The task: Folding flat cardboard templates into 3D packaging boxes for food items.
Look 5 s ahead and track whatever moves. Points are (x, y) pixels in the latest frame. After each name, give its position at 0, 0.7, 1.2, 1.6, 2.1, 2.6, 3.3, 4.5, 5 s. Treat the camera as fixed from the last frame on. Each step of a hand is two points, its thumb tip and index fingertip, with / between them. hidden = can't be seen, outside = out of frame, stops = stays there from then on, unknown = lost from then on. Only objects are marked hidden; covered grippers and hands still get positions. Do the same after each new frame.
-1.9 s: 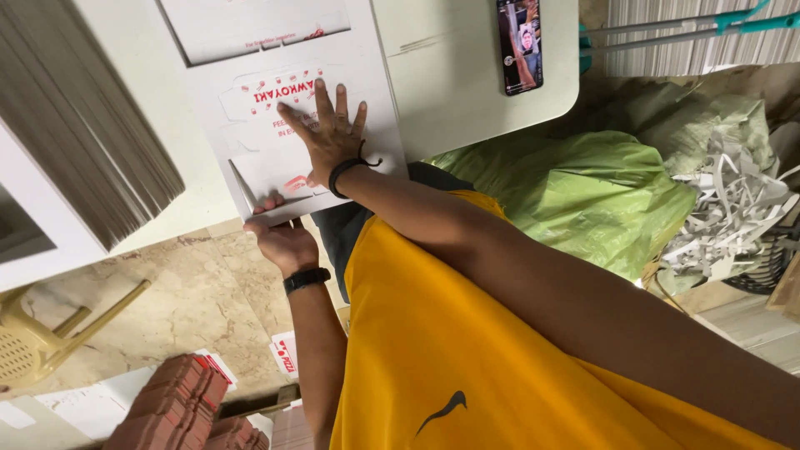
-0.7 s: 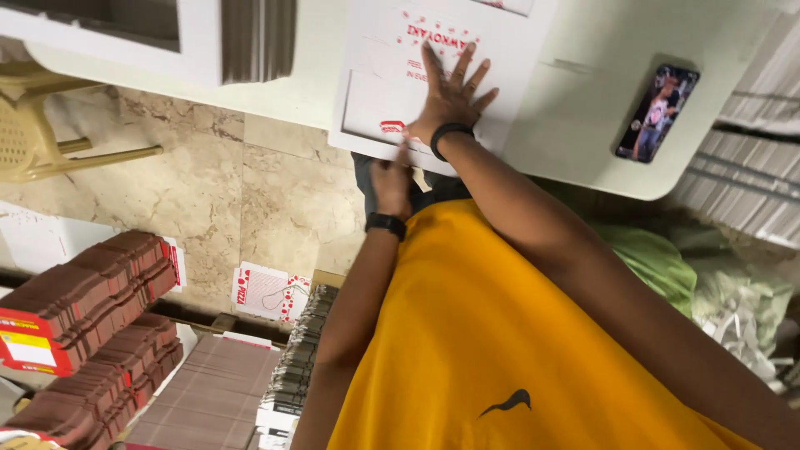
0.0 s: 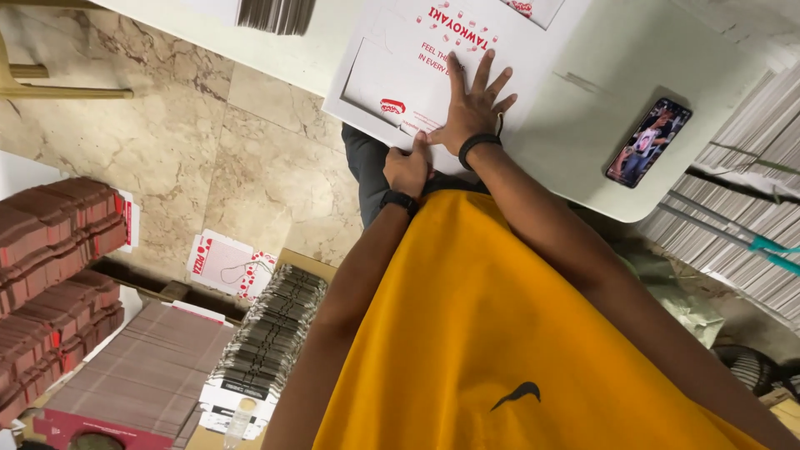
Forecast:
white die-cut Tawkoyaki cardboard sheets: (452, 50) (448, 52) (434, 64) (444, 58) (445, 31) (443, 40) (458, 22) (464, 22) (450, 27)
left hand: (420, 133)/(414, 158) (428, 134)/(417, 155) (341, 94)/(315, 88) (338, 94)/(321, 87) (332, 90)/(319, 83) (444, 156)/(478, 95) (452, 160)/(502, 82) (462, 157)/(499, 67) (378, 4)/outside
right hand: (421, 141)/(454, 58) (440, 136)/(452, 57) (436, 126)/(454, 65) (489, 179)/(495, 181) (460, 160)/(458, 164) (475, 173)/(452, 165) (471, 174)/(453, 188) (479, 142)/(469, 160) (503, 85)/(527, 87)

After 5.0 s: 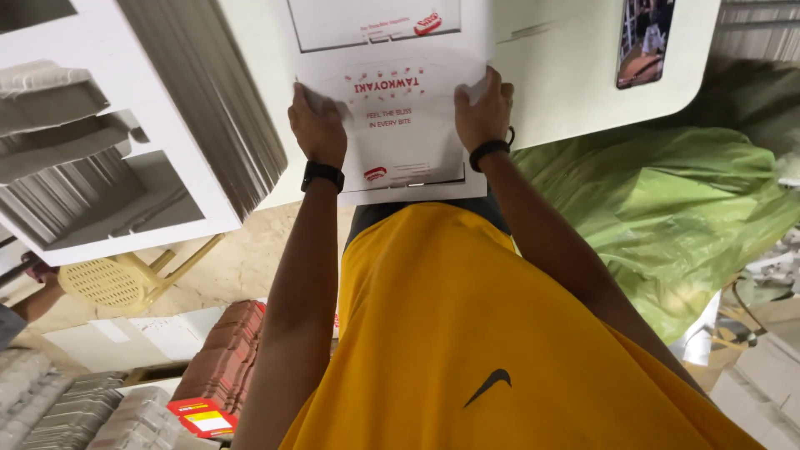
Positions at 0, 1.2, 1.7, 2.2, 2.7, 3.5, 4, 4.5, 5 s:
white die-cut Tawkoyaki cardboard sheets: (388, 77) (398, 87) (397, 86) (398, 86) (397, 87) (396, 97) (394, 95) (391, 90) (385, 85)
left hand: (324, 104)/(294, 85) (331, 95)/(322, 95) (333, 99)/(298, 58) (335, 83)/(323, 65) (333, 91)/(323, 69) (328, 95)/(326, 76) (350, 90)/(339, 68) (383, 75)/(385, 59) (377, 85)/(382, 67)
right hand: (462, 90)/(487, 69) (479, 67)/(484, 64) (479, 65)/(483, 60) (470, 65)/(485, 58) (468, 66)/(482, 59) (370, 95)/(372, 124) (379, 85)/(374, 123) (385, 83)/(381, 119) (383, 85)/(385, 111)

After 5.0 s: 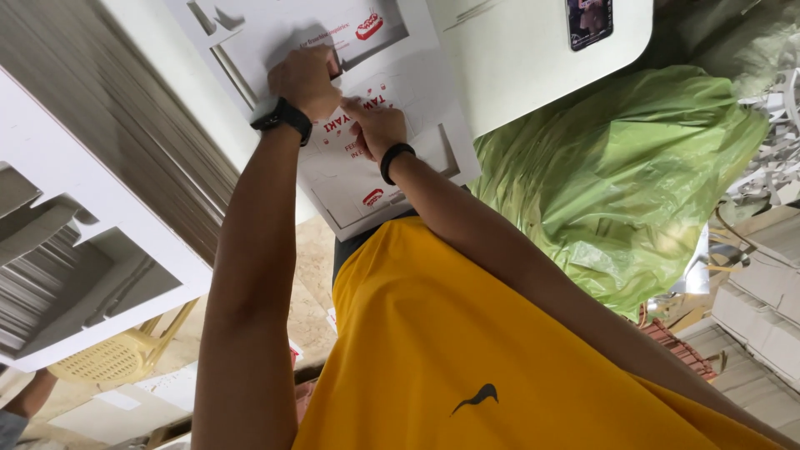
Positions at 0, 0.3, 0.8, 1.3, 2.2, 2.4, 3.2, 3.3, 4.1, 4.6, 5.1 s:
white die-cut Tawkoyaki cardboard sheets: (344, 98) (346, 99) (354, 97) (353, 102) (355, 93) (356, 93) (365, 112) (367, 112) (354, 116) (349, 106) (349, 114)
left hand: (335, 98)/(336, 79) (334, 102)/(338, 78) (334, 90)/(336, 75) (341, 100)/(341, 77) (341, 111)/(337, 72) (340, 106)/(339, 72) (340, 84)/(344, 72) (341, 88)/(349, 73) (335, 123)/(313, 92) (317, 119)/(314, 106) (292, 151)/(283, 148)
right hand: (342, 99)/(351, 126) (343, 105)/(351, 121) (346, 107)/(356, 122) (347, 97)/(354, 114) (350, 101)/(357, 109) (352, 103)/(358, 112) (362, 103)/(363, 114) (370, 103)/(372, 114) (326, 121)/(343, 137) (334, 124)/(343, 125) (323, 119)/(334, 142)

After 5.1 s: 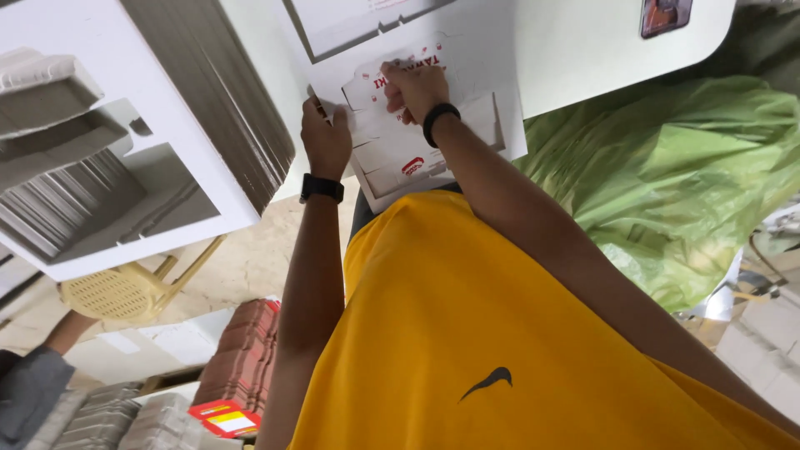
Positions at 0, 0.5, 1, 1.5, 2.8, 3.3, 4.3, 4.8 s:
left hand: (339, 102)/(330, 98) (345, 97)/(333, 103) (351, 105)/(346, 111) (353, 141)/(338, 117) (351, 131)/(335, 120) (345, 123)/(335, 121) (346, 120)/(318, 106) (348, 115)/(337, 111)
right hand: (380, 67)/(387, 94) (353, 96)/(374, 115) (358, 95)/(367, 108) (353, 122)/(371, 134) (349, 118)/(372, 131) (349, 120)/(375, 131) (352, 122)/(369, 135) (346, 120)/(370, 139)

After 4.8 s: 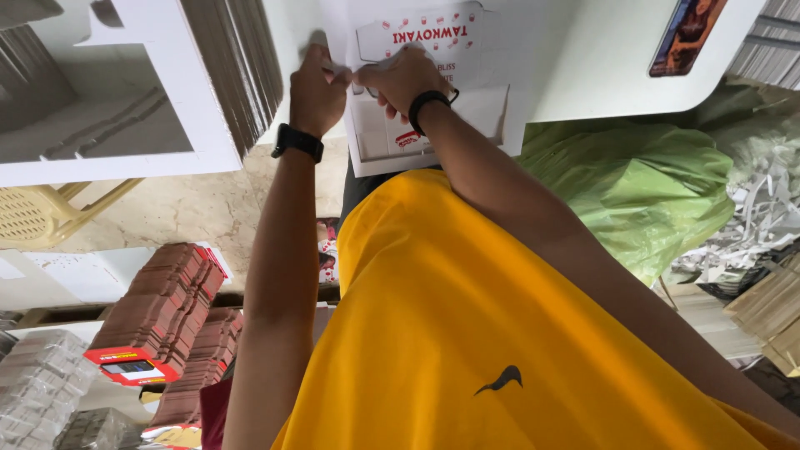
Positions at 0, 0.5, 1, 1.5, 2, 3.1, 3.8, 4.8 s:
white die-cut Tawkoyaki cardboard sheets: (430, 53) (436, 41) (434, 37) (434, 44) (434, 43) (438, 32) (446, 37) (443, 39)
left hand: (349, 71)/(338, 63) (349, 80)/(337, 66) (351, 86)/(343, 76) (359, 104)/(338, 97) (374, 114)/(361, 97) (377, 167)/(368, 162) (377, 186)/(375, 176) (489, 43)/outside
right hand: (355, 77)/(378, 107) (355, 69)/(380, 95) (369, 81)/(382, 101) (373, 124)/(402, 136) (403, 114)/(404, 99) (411, 105)/(418, 98) (513, 43)/(522, 39) (516, 45)/(533, 64)

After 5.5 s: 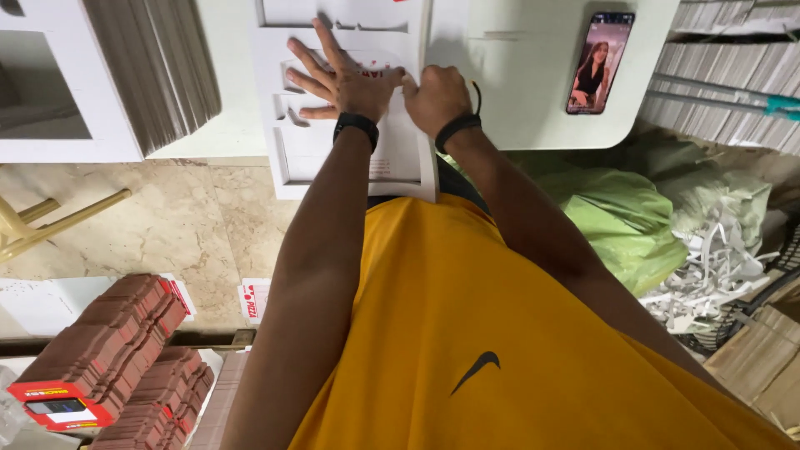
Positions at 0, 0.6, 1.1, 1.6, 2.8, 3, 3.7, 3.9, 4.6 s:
left hand: (398, 82)/(314, 24) (404, 79)/(319, 23) (419, 107)/(342, 36) (418, 108)/(328, 40) (414, 108)/(329, 34) (419, 105)/(330, 33) (414, 108)/(330, 33) (406, 112)/(337, 34) (402, 86)/(338, 30)
right hand: (407, 78)/(428, 95) (435, 107)/(437, 106) (434, 106)/(450, 100) (430, 113)/(442, 111) (414, 117)/(434, 139) (417, 109)/(436, 137) (416, 113)/(419, 126) (428, 96)/(422, 117) (424, 94)/(441, 106)

